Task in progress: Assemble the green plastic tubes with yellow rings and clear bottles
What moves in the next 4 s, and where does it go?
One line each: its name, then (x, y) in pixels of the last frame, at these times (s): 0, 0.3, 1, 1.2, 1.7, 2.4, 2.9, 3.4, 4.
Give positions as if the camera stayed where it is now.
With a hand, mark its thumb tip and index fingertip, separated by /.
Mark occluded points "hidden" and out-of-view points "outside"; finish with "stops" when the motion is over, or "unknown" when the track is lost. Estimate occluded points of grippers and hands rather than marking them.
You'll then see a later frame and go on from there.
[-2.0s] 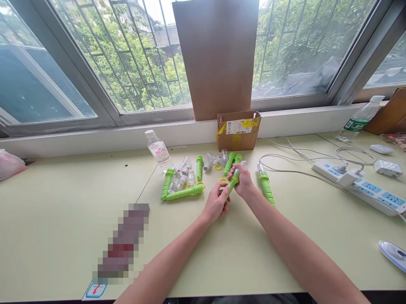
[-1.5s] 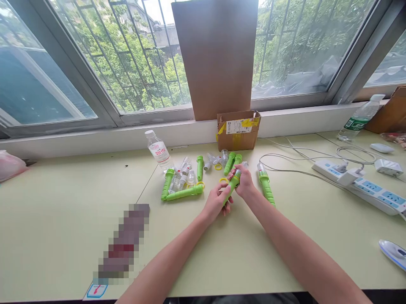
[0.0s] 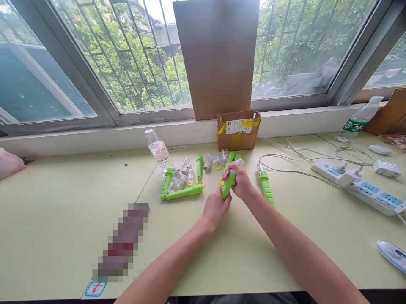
green tube with clear bottle top: (230, 182) (230, 187) (227, 186) (226, 184) (227, 186) (225, 187) (223, 189) (223, 181) (226, 193)
left hand: (232, 195)/(226, 199) (240, 204)/(228, 207) (238, 204)/(227, 206) (232, 196)/(227, 199) (236, 201)/(227, 203) (232, 210)/(219, 206) (233, 204)/(222, 204) (222, 194)/(217, 196) (243, 212)/(225, 212)
right hand: (229, 165)/(233, 169) (226, 169)/(231, 172) (221, 170)/(228, 173) (223, 166)/(228, 170) (219, 171)/(226, 173) (223, 162)/(234, 170) (220, 165)/(231, 172) (225, 157)/(231, 167) (214, 174)/(229, 178)

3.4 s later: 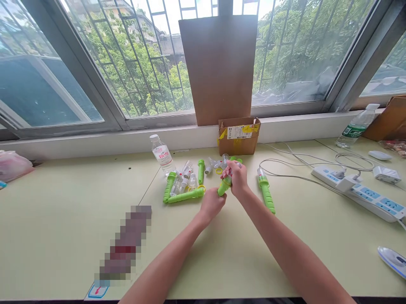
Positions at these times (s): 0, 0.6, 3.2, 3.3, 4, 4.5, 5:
green tube with clear bottle top: (225, 185) (227, 197) (220, 184) (227, 177) (253, 176) (257, 181) (261, 188)
left hand: (224, 198)/(219, 200) (245, 217)/(226, 216) unknown
right hand: (226, 162)/(232, 172) (216, 178)/(230, 182) (209, 186)/(216, 180) (219, 180)/(225, 172) (253, 179)/(254, 173) (249, 176)/(248, 169) (234, 187)/(233, 178)

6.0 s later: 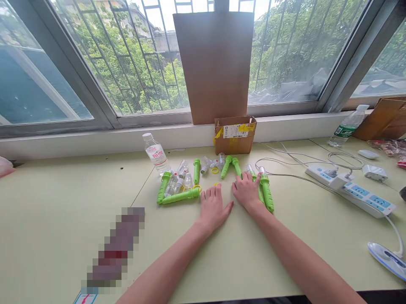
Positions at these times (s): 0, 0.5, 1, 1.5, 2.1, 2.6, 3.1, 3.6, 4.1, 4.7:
green plastic tube: (237, 167) (237, 170) (237, 172) (239, 210) (235, 210) (232, 211) (231, 208) (226, 195) (219, 188) (221, 188)
yellow ring: (216, 185) (216, 185) (216, 185) (216, 185) (217, 186) (217, 184) (228, 179) stops
left hand: (231, 202)/(221, 186) (231, 202)/(222, 187) (230, 202)/(222, 188) (230, 201)/(223, 189) (218, 189)/(217, 185) (216, 183)/(214, 184) (229, 195)/(224, 192) (225, 200)/(222, 201) (217, 192)/(215, 191) (218, 192)/(218, 188)
right hand: (235, 182)/(237, 182) (236, 182)/(237, 186) (234, 183)/(232, 174) (229, 183)/(226, 181) (229, 183)/(226, 180) (220, 189)/(216, 186) (230, 180)/(227, 179) stops

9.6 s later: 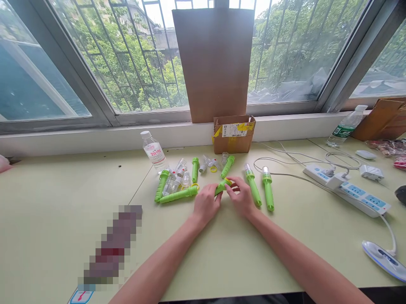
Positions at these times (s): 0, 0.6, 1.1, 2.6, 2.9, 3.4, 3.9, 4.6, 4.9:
green plastic tube: (219, 189) (219, 190) (218, 190) (215, 199) (214, 198) (219, 188) stops
left hand: (220, 193)/(220, 188) (220, 193)/(220, 189) (225, 190)/(223, 194) (224, 189)/(224, 196) (222, 189)/(222, 196) (216, 182)/(212, 187) (222, 192)/(213, 191) (219, 187)/(211, 192) (218, 186)/(214, 191)
right hand: (227, 185)/(226, 179) (225, 186)/(230, 186) (223, 189)/(230, 185) (223, 190)/(231, 186) (223, 192)/(232, 186) (227, 185)/(235, 185) stops

